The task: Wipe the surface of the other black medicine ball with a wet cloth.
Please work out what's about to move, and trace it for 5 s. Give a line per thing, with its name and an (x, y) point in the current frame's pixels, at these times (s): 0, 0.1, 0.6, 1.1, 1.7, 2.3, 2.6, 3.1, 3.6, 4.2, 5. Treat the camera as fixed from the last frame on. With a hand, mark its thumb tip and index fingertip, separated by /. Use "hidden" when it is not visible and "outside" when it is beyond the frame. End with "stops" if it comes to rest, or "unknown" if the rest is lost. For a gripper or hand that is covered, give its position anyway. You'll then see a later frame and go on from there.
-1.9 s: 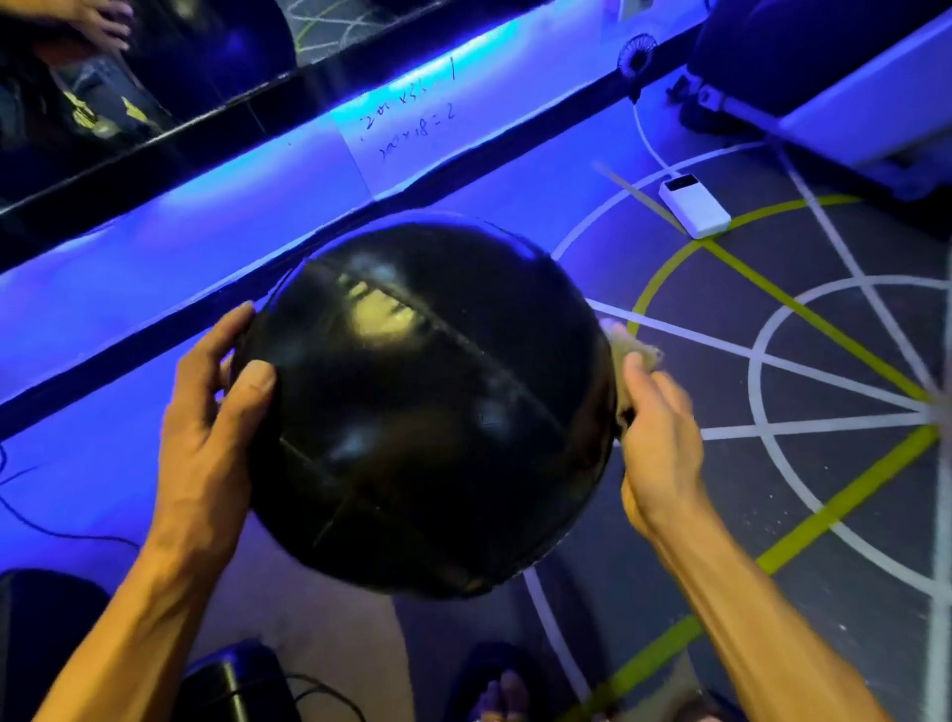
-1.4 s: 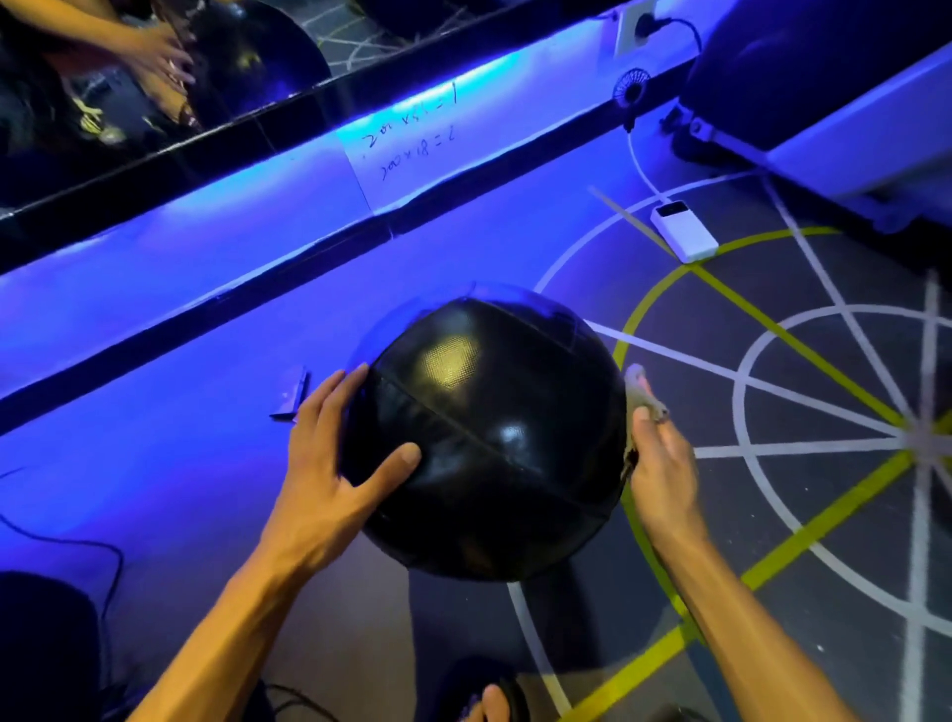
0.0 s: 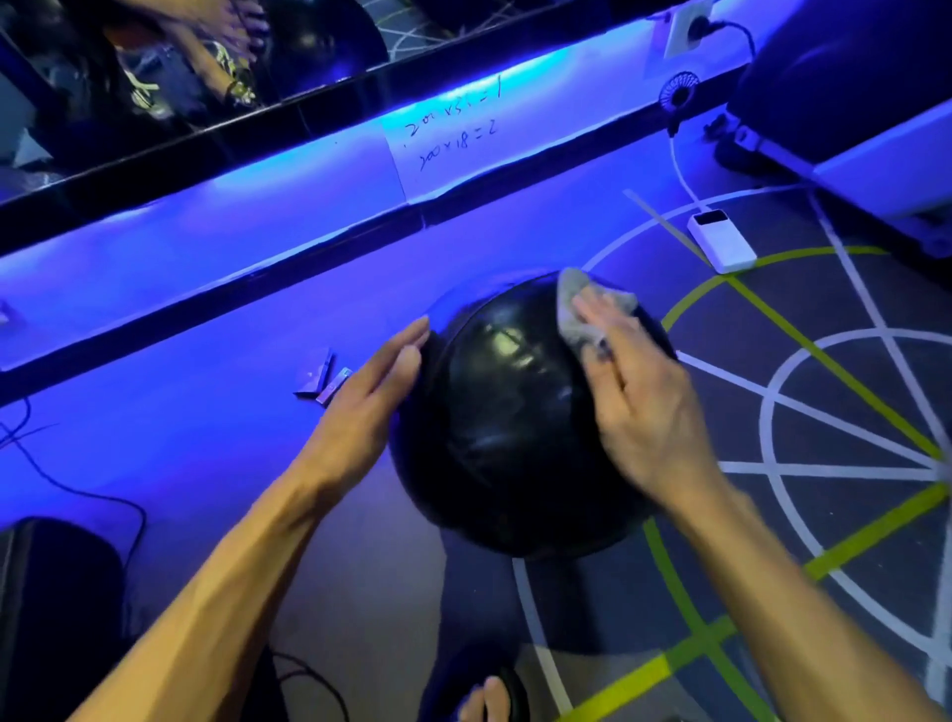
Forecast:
black 3KG medicine ball: (528, 414) (537, 401) (553, 393) (504, 411) (526, 429) (544, 460) (564, 492) (539, 471) (545, 415) (549, 416) (537, 444)
grey cleaning cloth: (586, 310) (618, 290) (516, 479) (702, 530) (594, 363) (573, 385) (705, 423) (721, 459) (705, 402) (566, 478) (648, 500)
left hand: (422, 348)/(434, 325) (411, 316)/(451, 316) (441, 324)/(465, 310) (410, 330)/(388, 308) (507, 374)/(480, 307) (542, 458)/(519, 375) (544, 481)/(522, 438) (434, 374)/(434, 386) (426, 354)/(422, 352) (467, 366)/(450, 317) (447, 450)/(430, 376)
right hand: (591, 344)/(576, 299) (616, 321)/(606, 279) (538, 551)/(495, 489) (737, 523)/(710, 501) (557, 396)/(554, 340) (543, 438)/(535, 366) (727, 447)/(707, 404) (714, 462)/(689, 442) (704, 426)/(709, 379) (565, 561)/(546, 480) (628, 553)/(648, 478)

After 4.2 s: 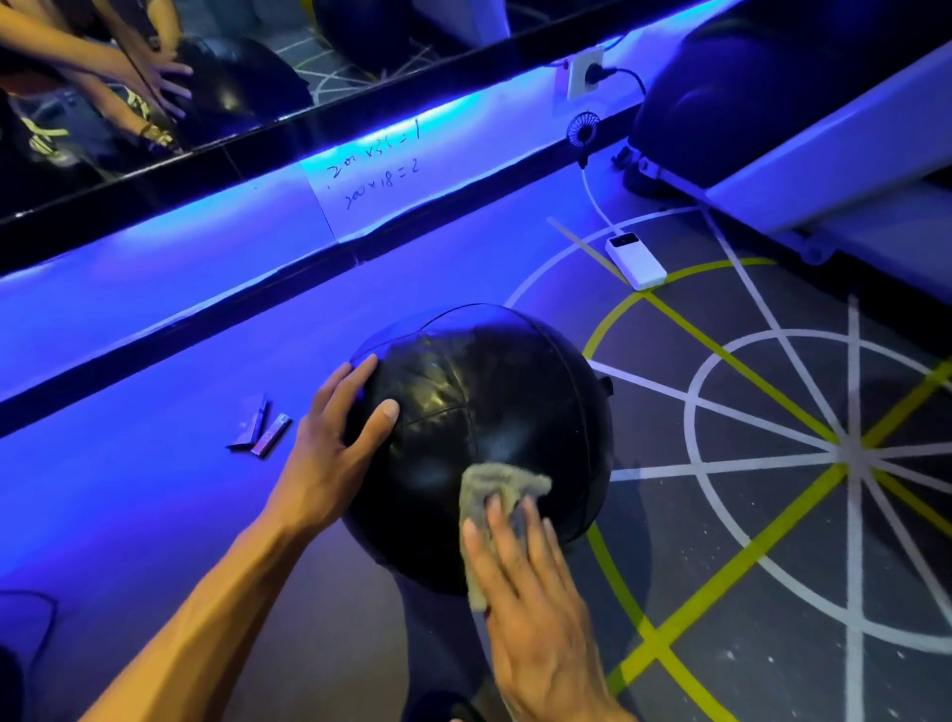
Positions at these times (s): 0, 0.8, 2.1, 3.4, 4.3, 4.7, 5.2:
black 3KG medicine ball: (476, 447) (464, 477) (467, 507) (491, 431) (504, 419) (502, 432) (510, 434)
grey cleaning cloth: (498, 506) (574, 518) (456, 408) (646, 405) (432, 511) (528, 283) (478, 302)
left hand: (390, 407)/(374, 357) (372, 495)/(354, 420) (389, 570)/(359, 497) (397, 416)/(372, 358) (422, 377)/(390, 342) (347, 357)/(397, 348) (354, 353)/(408, 347)
right hand: (504, 589)/(477, 511) (561, 572)/(571, 497) (471, 445)/(439, 408) (655, 416)/(638, 380) (459, 552)/(415, 510) (556, 290)/(538, 272) (509, 313)/(487, 292)

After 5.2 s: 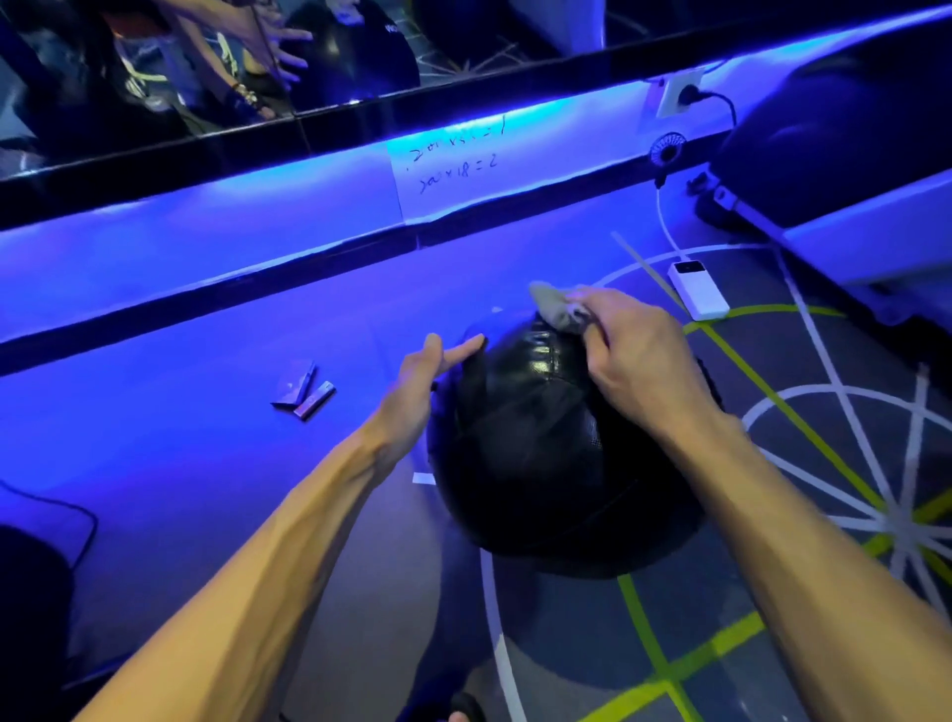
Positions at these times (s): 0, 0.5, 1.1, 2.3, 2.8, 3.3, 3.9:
black 3KG medicine ball: (573, 444) (568, 450) (558, 419) (556, 429) (559, 467) (567, 529) (559, 490)
grey cleaning cloth: (562, 308) (619, 320) (831, 469) (650, 402) (666, 478) (719, 493) (736, 513)
left hand: (433, 338)/(482, 340) (426, 367)/(463, 366) (486, 347)/(482, 317) (469, 391)/(455, 338) (457, 465)/(438, 402) (506, 491)/(487, 401) (507, 397)/(513, 368)
right hand: (594, 324)/(572, 299) (663, 335)/(643, 327) (841, 481)/(813, 466) (634, 452)/(629, 396) (640, 532)/(629, 469) (733, 478)/(710, 489) (755, 511)/(758, 513)

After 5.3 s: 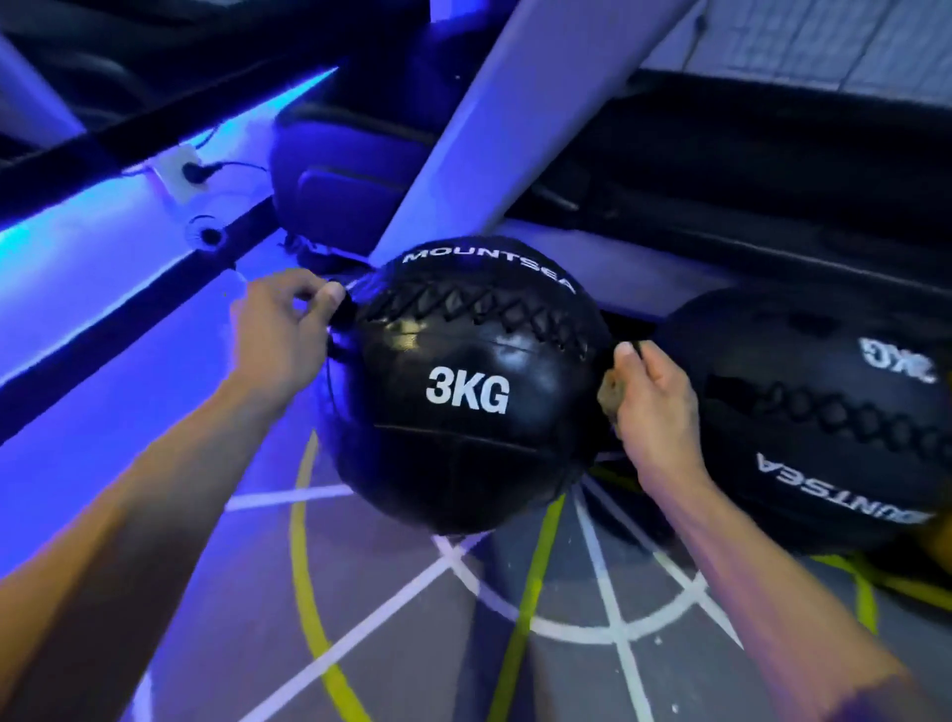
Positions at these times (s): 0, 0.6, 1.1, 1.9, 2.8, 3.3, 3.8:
black 3KG medicine ball: (467, 383) (523, 340) (516, 340) (516, 340) (516, 340) (516, 340) hidden
grey cleaning cloth: (611, 396) (634, 349) (632, 366) (778, 545) hidden hidden outside
left hand: (342, 284)/(340, 307) (462, 283)/(448, 250) (497, 346)/(476, 279) (732, 577)/(716, 472) unknown
right hand: (623, 346)/(622, 385) (660, 302)/(641, 330) (603, 351)/(636, 341) (791, 463)/(738, 474) unknown

